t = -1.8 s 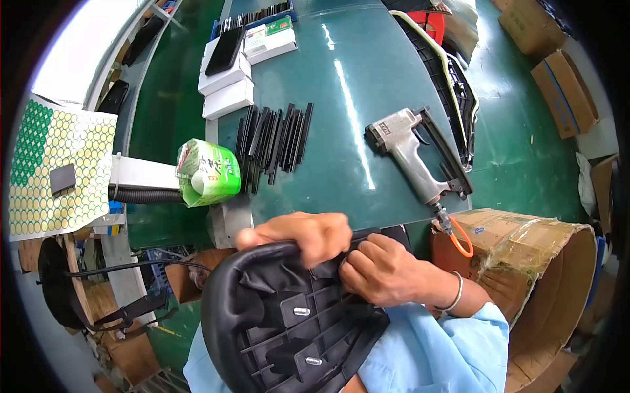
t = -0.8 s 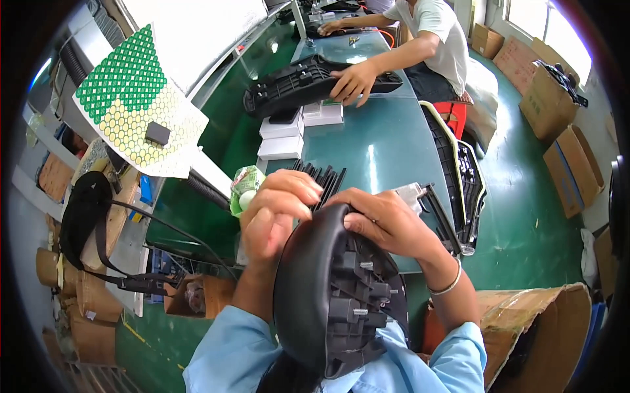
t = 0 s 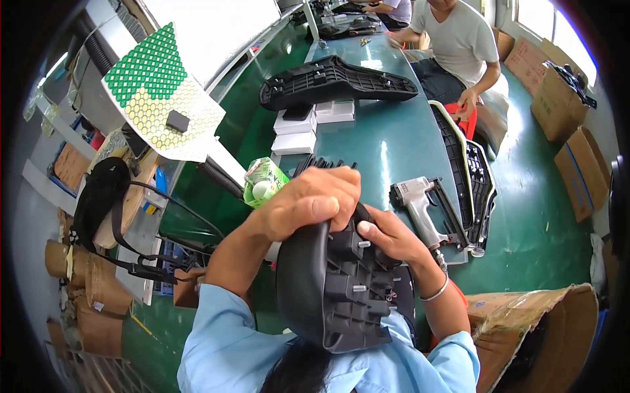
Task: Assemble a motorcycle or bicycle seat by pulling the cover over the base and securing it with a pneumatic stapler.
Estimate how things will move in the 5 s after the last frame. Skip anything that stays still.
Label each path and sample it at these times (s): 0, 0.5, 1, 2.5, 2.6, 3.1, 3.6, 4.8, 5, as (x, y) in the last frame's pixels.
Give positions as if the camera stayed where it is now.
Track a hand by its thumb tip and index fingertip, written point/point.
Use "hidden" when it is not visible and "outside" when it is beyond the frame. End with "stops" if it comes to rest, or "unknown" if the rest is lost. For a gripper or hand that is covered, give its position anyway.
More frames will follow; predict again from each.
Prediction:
black motorcycle seat with vinyl cover: (330, 283) (351, 217) (361, 215) (363, 219) (362, 218) (354, 217) (355, 226) (350, 231) (361, 231)
left hand: (332, 210)/(322, 224) (308, 75)/(360, 124) (354, 97)/(376, 118) (369, 107)/(382, 133) (364, 109)/(380, 134) (345, 122)/(363, 154) (379, 133)/(364, 162) (372, 147)/(351, 176) (393, 144)/(364, 175)
right hand: (356, 225)/(355, 221) (386, 160)/(372, 170) (369, 162)/(379, 139) (387, 162)/(387, 137) (390, 173)/(386, 148) (376, 186)/(367, 165) (370, 189)/(377, 168) (372, 190)/(368, 183) (385, 215)/(380, 204)

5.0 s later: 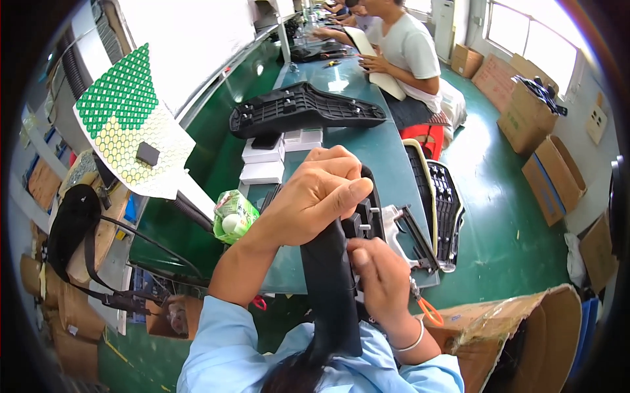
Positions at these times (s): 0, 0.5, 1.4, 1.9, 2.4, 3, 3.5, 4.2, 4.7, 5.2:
black motorcycle seat with vinyl cover: (335, 270) (355, 311) (352, 301) (355, 307) (354, 309) (350, 297) (351, 307) (350, 300) (354, 300) (338, 307)
left hand: (366, 188)/(336, 215) (415, 215)/(363, 233) (381, 224)/(342, 238) (395, 231)/(354, 240) (400, 241)/(361, 246) (379, 251)/(354, 248) (377, 270)/(344, 260) (365, 251)/(334, 254) (377, 258)/(348, 256) (362, 235)/(334, 250)
right hand: (357, 252)/(351, 241) (383, 267)/(367, 260) (413, 300)/(410, 301) (378, 276)/(373, 296) (382, 274)/(384, 298) (368, 262)/(374, 286) (373, 267)/(356, 273) (367, 289)/(363, 300) (372, 273)/(376, 296) (334, 267)/(349, 292)

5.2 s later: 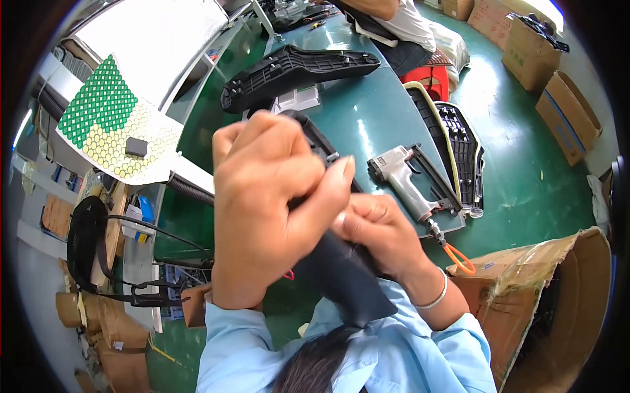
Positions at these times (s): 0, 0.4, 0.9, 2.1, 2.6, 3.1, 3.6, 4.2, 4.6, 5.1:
black motorcycle seat with vinyl cover: (335, 260) (360, 223) (342, 217) (329, 199) (284, 216) (337, 201) (362, 232) (362, 234) (363, 239) (365, 239)
silver pneumatic stapler with orange hose: (409, 181) (409, 181) (409, 181) (409, 181) (407, 176) (483, 193) (486, 229) (471, 229) (457, 257) (433, 286)
left hand: (342, 169)/(312, 191) (367, 92)/(349, 110) (370, 141)/(341, 150) (266, 210)/(251, 139) (242, 193)/(254, 154) (324, 148)/(337, 113) (393, 176)/(407, 140) (400, 183)/(408, 144) (401, 180)/(408, 144) (405, 180)/(409, 139)
right hand: (327, 215)/(352, 243) (359, 138)/(352, 150) (355, 138)/(341, 162) (390, 192)/(374, 170) (392, 204)/(401, 168) (480, 218)/(486, 182) (478, 252)/(484, 248) (470, 253)/(471, 243) (450, 288)/(455, 276) (432, 319)/(435, 308)

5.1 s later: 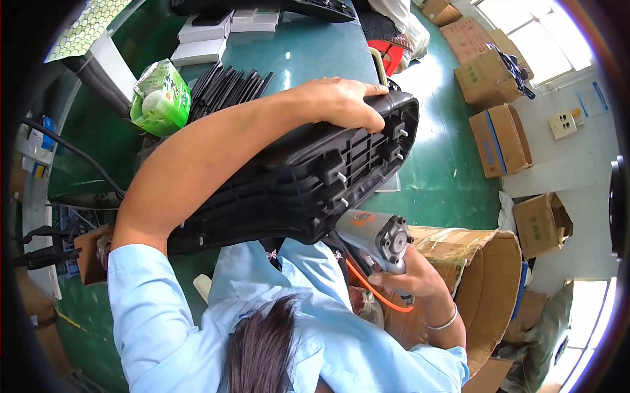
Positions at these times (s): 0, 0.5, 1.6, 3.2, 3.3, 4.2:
black motorcycle seat with vinyl cover: (300, 182) (319, 166) (316, 179) (340, 145) stops
silver pneumatic stapler with orange hose: (374, 246) (388, 211) (378, 229) (348, 216) (350, 217) (325, 238)
left hand: (370, 128)/(377, 91) (414, 125)/(386, 69) (347, 152)/(374, 95) (379, 99)/(392, 63) (378, 99)/(392, 62) (375, 97)/(387, 61)
right hand: (375, 280)/(374, 269) (379, 235)/(387, 230) (363, 253)/(369, 250) (337, 247)/(338, 224) (335, 247)/(338, 226) (315, 274)/(316, 257)

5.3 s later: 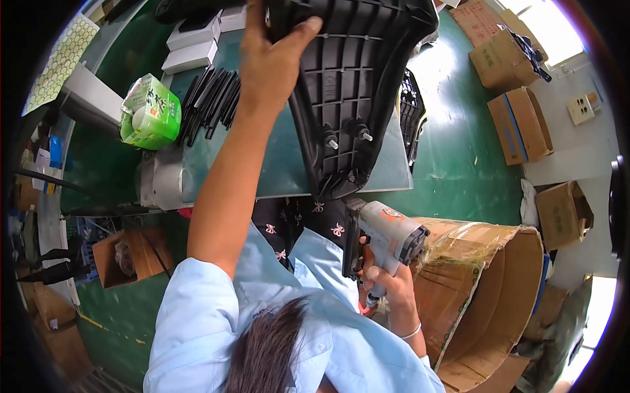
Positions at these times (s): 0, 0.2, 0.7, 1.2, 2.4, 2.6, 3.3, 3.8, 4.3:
black motorcycle seat with vinyl cover: (349, 69) (340, 68) (302, 62) (244, 56) (241, 81) (231, 77) (280, 127) (293, 134) (292, 139)
silver pneumatic stapler with orange hose: (382, 241) (372, 228) (364, 228) (383, 228) (367, 217) (378, 221) (408, 221) (393, 207) (384, 224)
left hand: (325, 12)/outside (304, 13)/outside (261, 49)/(208, 22) (238, 99)/(222, 82) (197, 197)/(209, 148) (82, 204)/(114, 110) (165, 164)/(165, 140) (177, 155)/(185, 136) (181, 161)/(191, 142)
right hand: (366, 273)/(365, 240) (357, 261)/(355, 234) (359, 259)/(343, 235) (384, 253)/(361, 227) (367, 257)/(337, 222) (380, 256)/(351, 220) (401, 248)/(392, 215) (385, 237)/(377, 215) (387, 257)/(367, 233)

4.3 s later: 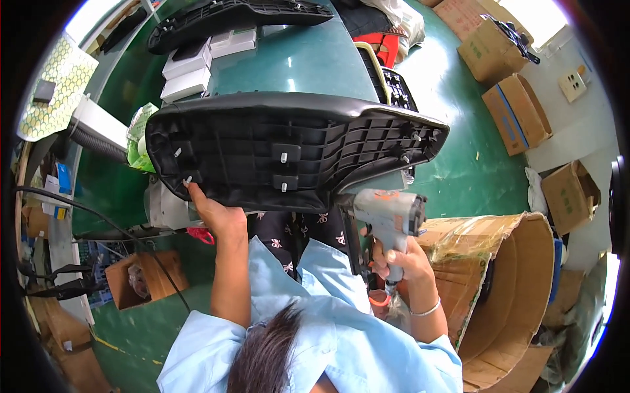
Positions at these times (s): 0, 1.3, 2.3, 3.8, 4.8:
black motorcycle seat with vinyl cover: (290, 152) (293, 167) (302, 167) (311, 143) (324, 104)
silver pneumatic stapler with orange hose: (382, 224) (391, 223) (365, 234) (339, 249) (355, 234)
left hand: (189, 179)/(197, 162) (193, 213)/(172, 190) (247, 212)/(215, 192) (287, 136)/(292, 99) (286, 161)/(258, 102)
right hand: (386, 255)/(368, 235) (379, 253)/(380, 233) (352, 270)/(353, 244) (334, 290)/(338, 270) (347, 265)/(344, 245)

